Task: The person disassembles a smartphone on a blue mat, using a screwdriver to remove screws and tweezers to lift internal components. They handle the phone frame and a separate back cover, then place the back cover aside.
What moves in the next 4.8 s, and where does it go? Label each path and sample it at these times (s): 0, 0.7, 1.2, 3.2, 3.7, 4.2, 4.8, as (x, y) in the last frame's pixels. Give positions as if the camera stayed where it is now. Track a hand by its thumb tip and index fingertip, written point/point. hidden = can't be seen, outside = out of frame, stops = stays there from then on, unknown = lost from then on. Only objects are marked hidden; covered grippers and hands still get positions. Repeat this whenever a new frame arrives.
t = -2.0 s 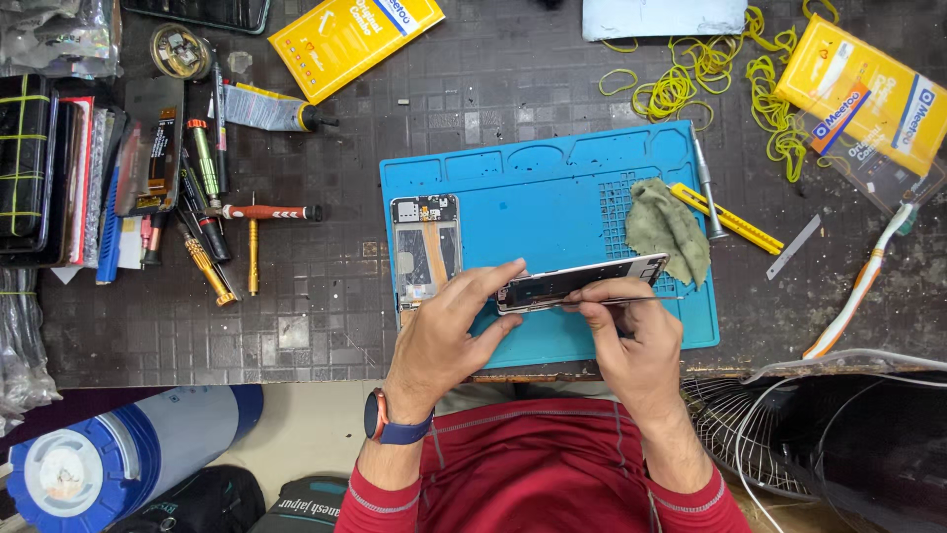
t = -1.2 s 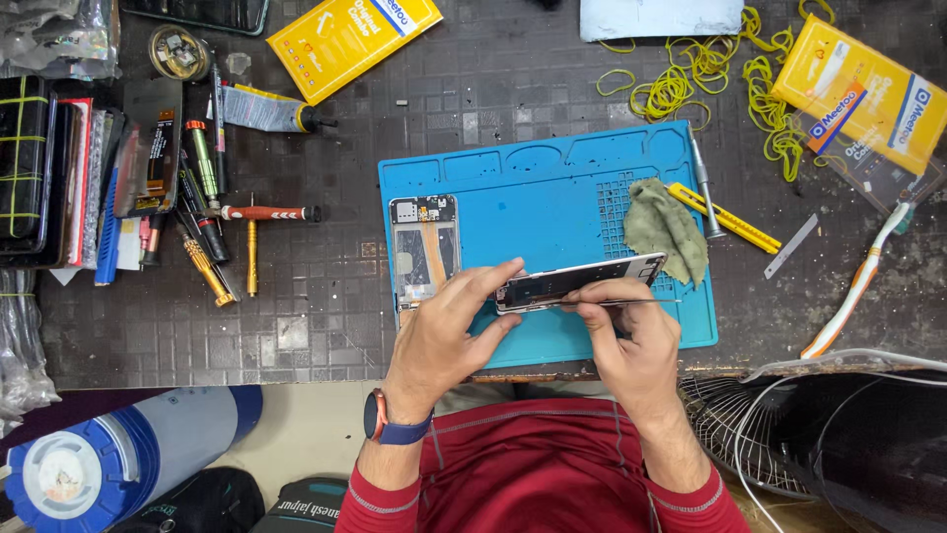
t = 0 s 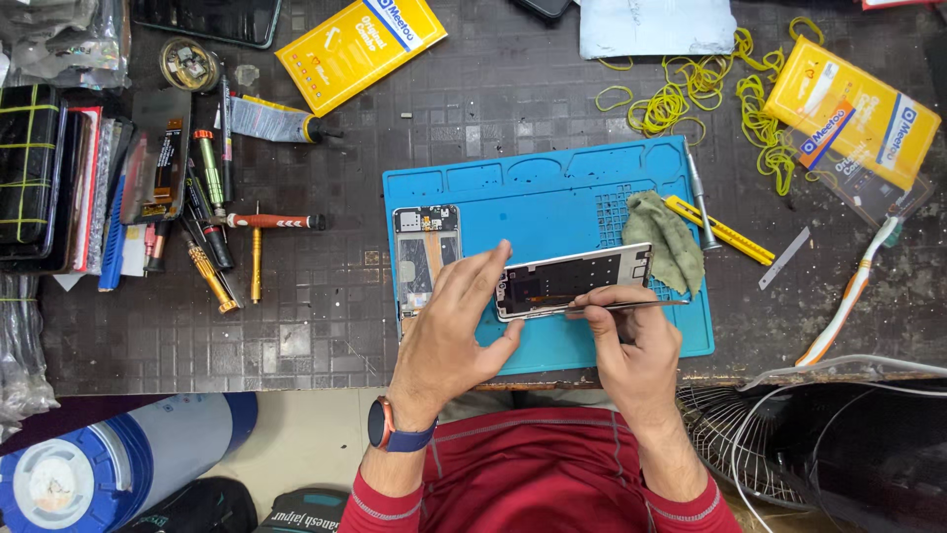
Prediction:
phone display panel with white rim: (573, 281) (565, 277) (568, 272) (538, 264) stops
metal tweezers: (629, 305) (714, 309) (653, 300) hidden hidden hidden hidden
black smartphone with silver battery: hidden hidden hidden hidden hidden outside (844, 196)
dark phone back cover: hidden hidden hidden hidden hidden outside (732, 241)
left hand: (518, 327)/(503, 240) (517, 322)/(502, 239) (519, 321)/(501, 240) (457, 276)/(388, 242) (454, 281)/(386, 243) (473, 328)/(388, 260) (451, 318)/(373, 262)
right hand: (589, 307)/(596, 297) (682, 308)/(687, 293) (645, 317)/(658, 309) unknown

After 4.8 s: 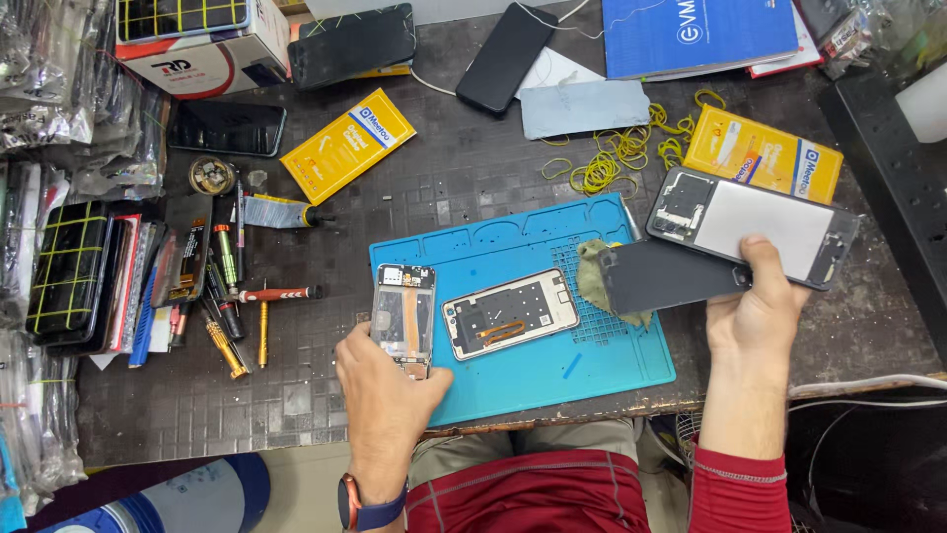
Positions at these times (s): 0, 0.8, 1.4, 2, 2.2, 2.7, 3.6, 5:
phone frame with orange flex cable: (402, 321) (522, 309) (535, 303) (486, 204) (468, 165) (460, 145) (441, 153) (441, 153)
black smartphone with silver battery: (752, 227) (738, 231) (742, 232) (741, 233) (735, 233) (729, 234) (699, 242) (617, 313)
dark phone back cover: (673, 275) (670, 276) (674, 279) (673, 278) (669, 278) (663, 283) (645, 304) (455, 249)
left hand: (435, 369)/(362, 324) (485, 362)/(498, 281) (505, 350)/(505, 267) (462, 250)/(449, 183) (451, 208)/(435, 149) (442, 186)/(430, 126) (620, 302)/(614, 286) (427, 279)/(423, 260)
right hand: (747, 241)/(778, 206) (741, 243)/(755, 218) (745, 247)/(757, 218) (746, 245)/(756, 216) (741, 246)/(755, 216) (734, 248)/(750, 218) (714, 250)/(732, 216) (667, 272)/(639, 274)

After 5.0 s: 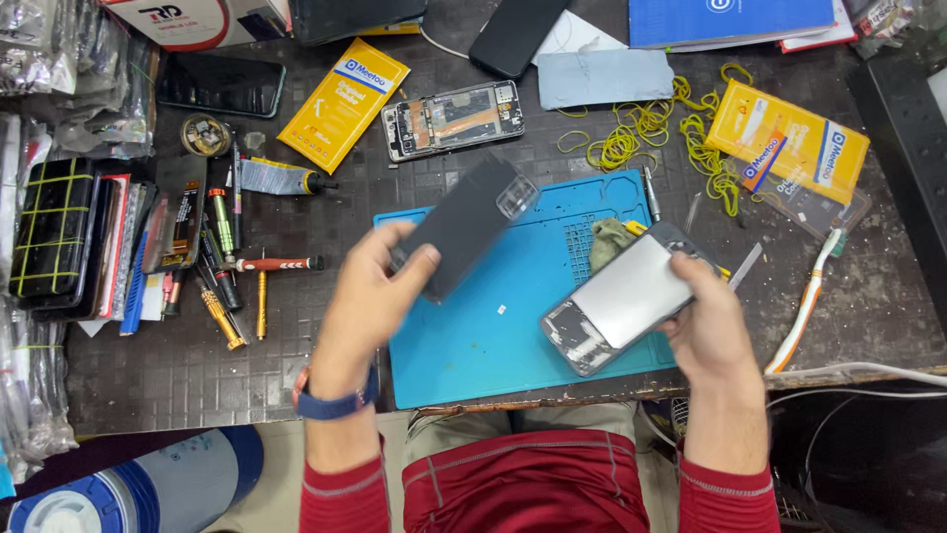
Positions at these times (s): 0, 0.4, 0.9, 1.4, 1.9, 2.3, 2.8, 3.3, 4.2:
metal tweezers: hidden hidden hidden (677, 233) (721, 178) (703, 182) stops
black smartphone with silver battery: (627, 299) (551, 289) (538, 320) stops
dark phone back cover: (465, 227) (318, 104) (343, 118) stops
silver precision screwdriver: (651, 195) (651, 195) (651, 195) (651, 195) (651, 195) (657, 207) (645, 218) (543, 289) (513, 303)
yellow utility knife: (678, 250) (678, 250) (678, 250) (678, 250) (678, 250) (648, 212) (682, 247) stops
left hand: (433, 257)/(430, 237) (334, 145)/(310, 122) (429, 208)/(389, 161) (517, 366)/(507, 287) (519, 372)/(504, 292) (517, 367)/(501, 291) (520, 363)/(496, 289) (520, 364)/(497, 289) (515, 358)/(493, 290)
right hand: (683, 259)/(652, 259) (594, 279)/(590, 280) (584, 330)/(628, 338) (699, 262)/(711, 256) (659, 236)/(684, 218) (670, 230)/(686, 229) (671, 220)/(686, 221) (534, 317)/(589, 258) (514, 326)/(545, 295)

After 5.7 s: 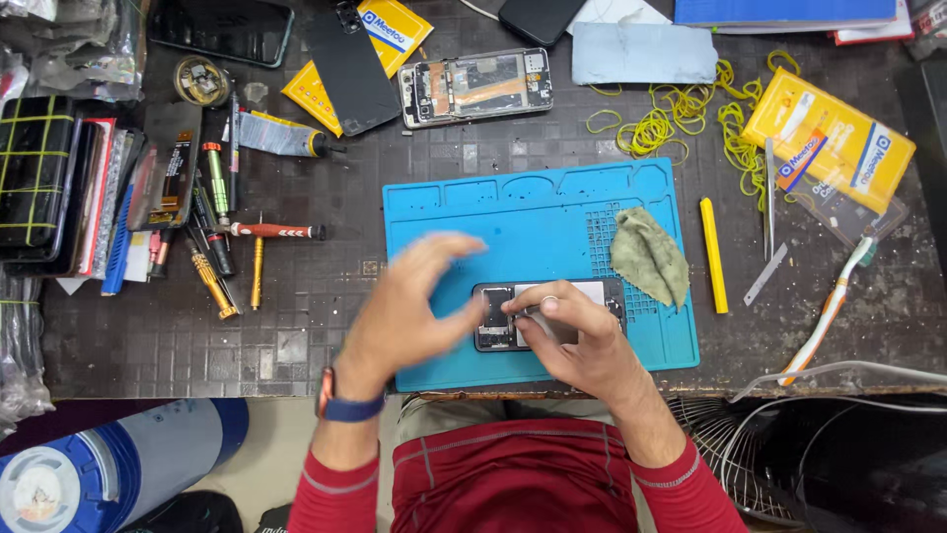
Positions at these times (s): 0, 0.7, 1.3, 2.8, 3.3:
dark phone back cover: (352, 71) (319, 26) (275, 35) (331, 77) (331, 77)
silver precision screwdriver: (536, 308) (544, 301) (546, 296) (523, 306) (528, 290)
left hand: (481, 304)/(475, 246) (333, 78)/(329, 53) (188, 38)/(182, 9) (517, 380)/(468, 276) (513, 361)/(472, 284)

